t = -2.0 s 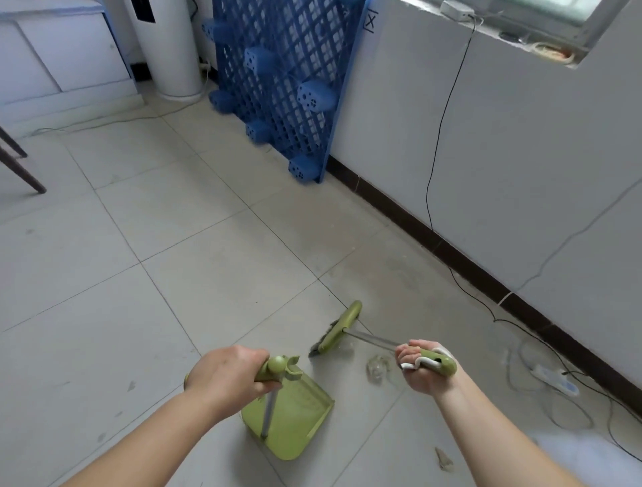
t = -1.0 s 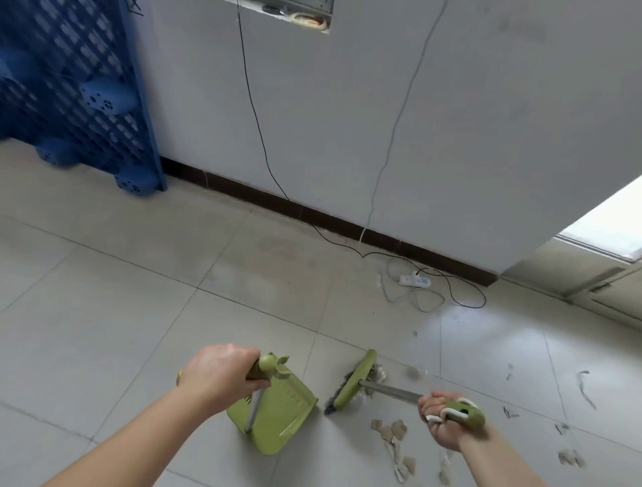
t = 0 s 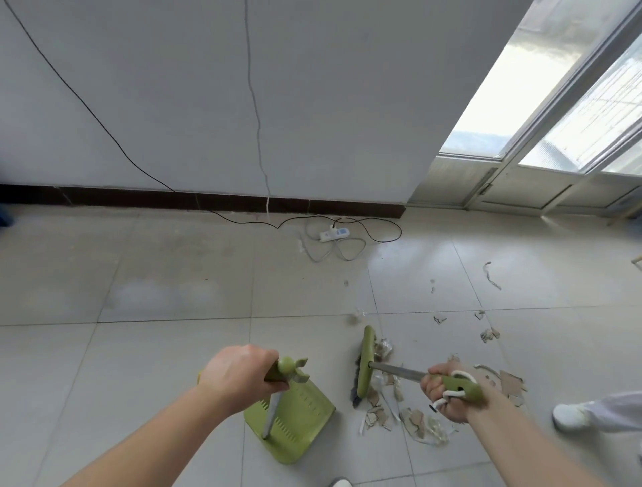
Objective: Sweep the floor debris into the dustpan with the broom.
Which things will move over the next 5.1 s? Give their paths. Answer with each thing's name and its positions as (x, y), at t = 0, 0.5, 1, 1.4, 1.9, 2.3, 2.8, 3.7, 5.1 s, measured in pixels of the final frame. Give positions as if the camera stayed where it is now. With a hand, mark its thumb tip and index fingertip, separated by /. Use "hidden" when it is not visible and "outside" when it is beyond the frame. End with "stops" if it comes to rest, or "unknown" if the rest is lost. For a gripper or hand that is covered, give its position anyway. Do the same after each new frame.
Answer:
green broom with metal shaft: (396, 371) (387, 325) (410, 314) (471, 357) (495, 384) (467, 418) (499, 471) (569, 423) (517, 264)
green long-handled dustpan: (287, 418) (314, 380) (350, 353) (379, 361) (382, 370) (377, 401) (395, 440) (482, 393) (467, 258)
cardboard and plastic scraps: (403, 410) (403, 410) (403, 410) (403, 410) (403, 410) (403, 410) (403, 410) (477, 395) (457, 406)
left hand: (289, 377)/(267, 371) (308, 343)/(284, 338) (343, 324)/(323, 321) (372, 325)/(354, 321) (377, 331)/(358, 325) (376, 367)/(355, 348) (394, 402)/(372, 381) (478, 364)/(455, 345) (472, 245)/(460, 233)
right hand: (427, 372)/(428, 377) (409, 333)/(414, 337) (441, 320)/(445, 319) (511, 367)/(515, 370) (540, 407)/(547, 415) (507, 446)/(522, 463) outside (619, 464)/(614, 466) (534, 277)/(542, 284)

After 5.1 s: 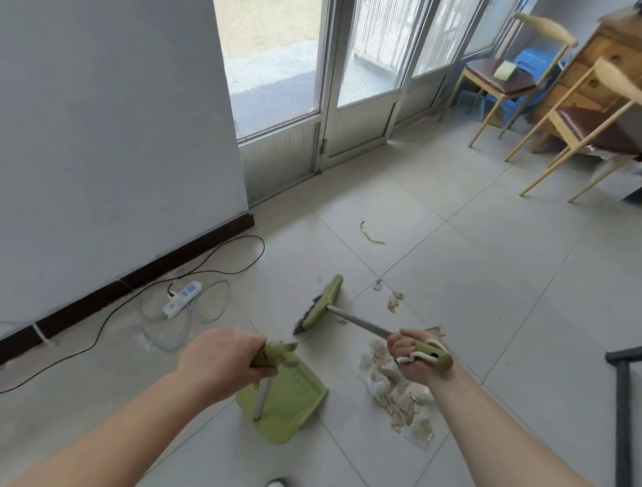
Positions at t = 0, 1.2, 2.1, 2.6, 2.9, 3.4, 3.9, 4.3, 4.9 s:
green broom with metal shaft: (359, 322) (392, 292) (381, 192) (414, 234) (424, 259) (421, 288) (419, 304) (413, 322) (463, 327)
green long-handled dustpan: (279, 399) (309, 337) (341, 217) (347, 223) (349, 226) (336, 240) (331, 258) (327, 269) (374, 281)
cardboard and plastic scraps: (399, 390) (399, 390) (399, 390) (399, 390) (399, 390) (408, 310) (414, 312) (421, 317) (449, 320)
left hand: (280, 363)/(253, 355) (319, 289)/(298, 282) (341, 202)/(322, 196) (356, 203)/(337, 193) (361, 207)/(344, 194) (362, 220)/(348, 208) (357, 235)/(344, 219) (354, 248)/(343, 233) (388, 263)/(374, 241)
right hand: (385, 335)/(397, 341) (438, 312)/(431, 314) (400, 201)/(400, 197) (436, 252)/(440, 251) (447, 282)/(448, 279) (447, 315)/(450, 311) (441, 339)/(437, 334) (446, 362)/(441, 360) (503, 372)/(501, 376)

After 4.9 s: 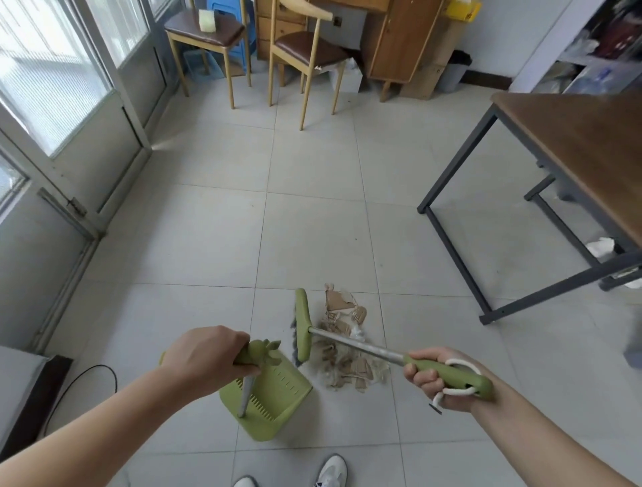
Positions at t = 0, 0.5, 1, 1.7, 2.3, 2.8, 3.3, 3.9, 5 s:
green broom with metal shaft: (358, 345) (379, 287) (387, 312) (362, 384) (372, 412) (441, 421) (391, 437) (391, 430) (392, 441)
green long-handled dustpan: (263, 395) (290, 379) (303, 360) (295, 385) (287, 407) (305, 433) (328, 427) (316, 431) (302, 449)
cardboard and plastic scraps: (344, 346) (354, 330) (354, 330) (347, 371) (331, 405) (351, 420) (347, 423) (333, 430) (315, 448)
left hand: (260, 360)/(230, 354) (285, 349)/(259, 343) (295, 339)/(268, 332) (290, 360)/(266, 354) (276, 385)/(248, 378) (295, 415)/(267, 401) (321, 412)/(297, 400) (305, 406)/(278, 397) (283, 429)/(254, 424)
right hand: (405, 356)/(409, 370) (403, 305)/(405, 313) (413, 341)/(411, 352) (417, 419)/(398, 418) (445, 476)/(425, 459) (480, 477)/(473, 486) outside (461, 480)/(437, 465) (461, 484)/(442, 477)

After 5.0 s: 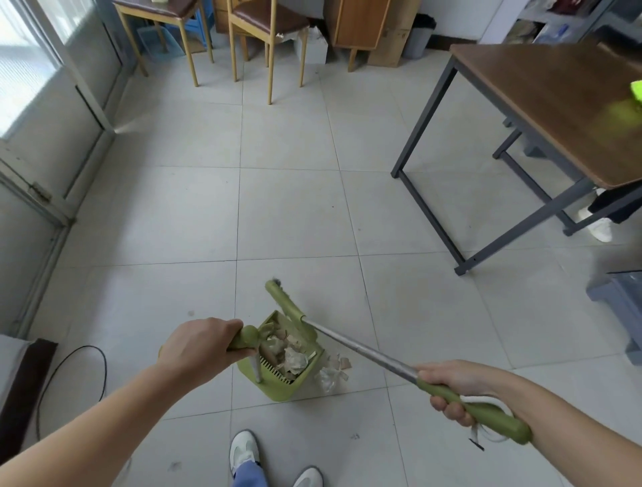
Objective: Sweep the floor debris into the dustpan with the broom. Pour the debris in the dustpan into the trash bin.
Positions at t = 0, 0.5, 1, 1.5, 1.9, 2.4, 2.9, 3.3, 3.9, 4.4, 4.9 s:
green broom with metal shaft: (361, 349) (409, 399) (322, 427) (317, 431) (323, 384) (285, 412) (295, 378) (332, 323) (387, 263) (375, 201) (326, 103)
green long-handled dustpan: (276, 358) (256, 398) (244, 410) (229, 414) (226, 403) (222, 407) (223, 404) (225, 391) (278, 366) (256, 273) (249, 162)
cardboard and plastic scraps: (288, 356) (267, 390) (258, 402) (238, 406) (238, 393) (233, 401) (237, 396) (246, 380) (294, 350) (276, 276) (267, 179)
left hand: (257, 344)/(229, 341) (229, 386)/(198, 369) (227, 390)/(198, 376) (213, 397)/(184, 383) (206, 392)/(176, 384) (207, 390)/(175, 382) (212, 366)/(180, 359) (221, 322)/(185, 316) (266, 235)/(223, 232) (260, 157)/(225, 151) (258, 83)/(228, 74)
right hand: (422, 373)/(406, 372) (451, 449)/(444, 455) (351, 485)/outside outside/(358, 481) (355, 426)/(347, 435) (323, 451)/(314, 454) (335, 386)/(338, 400) (379, 312)/(381, 327) (467, 229)/(453, 236) (445, 172)/(447, 183) (382, 81)/(387, 96)

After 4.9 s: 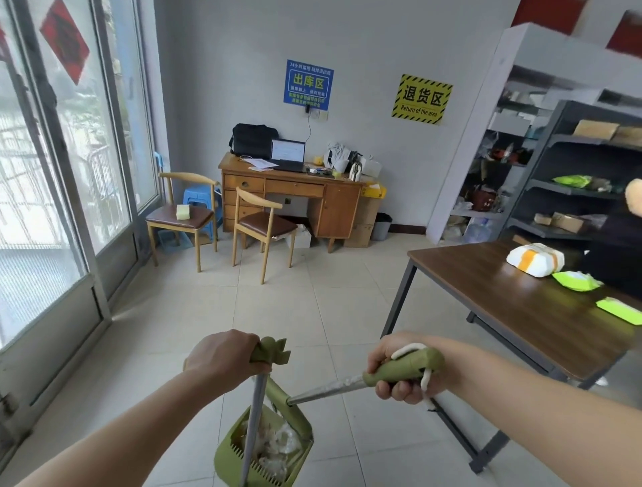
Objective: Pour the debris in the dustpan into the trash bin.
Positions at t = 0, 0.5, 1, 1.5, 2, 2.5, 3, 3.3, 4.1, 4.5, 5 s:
green broom with metal shaft: (328, 390) (320, 341) (314, 299) (313, 265) (307, 239) (310, 223) (332, 216) (349, 209) (365, 198) (370, 189) (380, 188)
green long-handled dustpan: (261, 438) (258, 390) (267, 343) (279, 298) (279, 267) (282, 244) (308, 235) (325, 227) (346, 213) (351, 203) (362, 198)
cardboard and plastic scraps: (274, 444) (270, 388) (276, 342) (285, 297) (283, 267) (287, 244) (311, 235) (329, 227) (349, 213) (354, 203) (364, 198)
left hand: (272, 360)/(249, 357) (270, 319)/(250, 318) (274, 286)/(258, 284) (281, 254)/(267, 253) (283, 232)/(271, 230) (290, 215)/(279, 213) (310, 209)/(301, 207) (326, 203)/(317, 202) (348, 194)/(341, 192) (355, 185)/(349, 185) (366, 183)/(361, 182)
right hand: (370, 373)/(375, 382) (349, 326)/(354, 334) (337, 286)/(342, 290) (332, 258)/(337, 260) (323, 234)/(327, 240) (326, 220)/(327, 222) (345, 214)/(347, 216) (361, 208)/(363, 208) (376, 197)/(377, 198) (380, 189)/(381, 189) (390, 187)/(390, 189)

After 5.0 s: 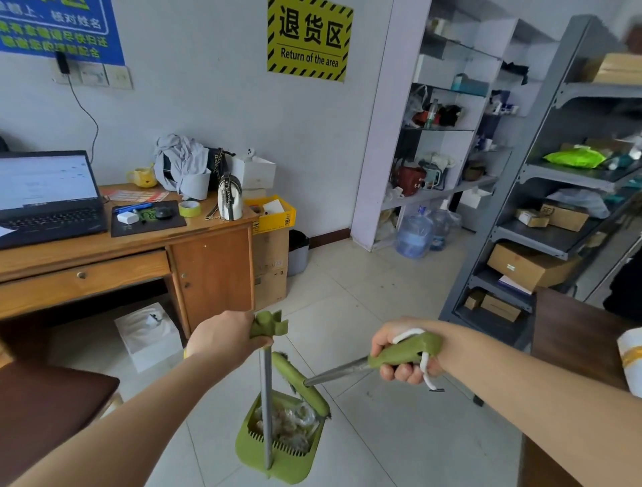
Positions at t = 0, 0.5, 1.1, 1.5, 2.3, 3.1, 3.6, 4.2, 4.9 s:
green broom with metal shaft: (339, 372) (358, 288) (362, 252) (356, 225) (358, 197) (367, 177) (355, 167) (348, 159) (352, 154)
green long-handled dustpan: (278, 427) (315, 327) (331, 284) (328, 252) (339, 219) (353, 198) (342, 183) (337, 171) (341, 163)
cardboard and plastic scraps: (288, 425) (323, 326) (336, 283) (333, 251) (342, 219) (355, 197) (344, 183) (339, 170) (342, 162)
left hand: (275, 335)/(253, 333) (310, 272)/(293, 272) (323, 239)/(312, 238) (323, 217)/(314, 218) (331, 193)/(323, 194) (338, 175)/(333, 176) (328, 163)/(323, 165) (325, 153)/(321, 153) (340, 154)/(333, 152)
right hand: (377, 358)/(382, 369) (382, 281)/(388, 285) (383, 247)/(388, 249) (374, 222)/(378, 223) (371, 194)/(373, 195) (376, 174)/(380, 175) (364, 163)/(366, 164) (358, 154)/(357, 158) (357, 152)/(358, 154)

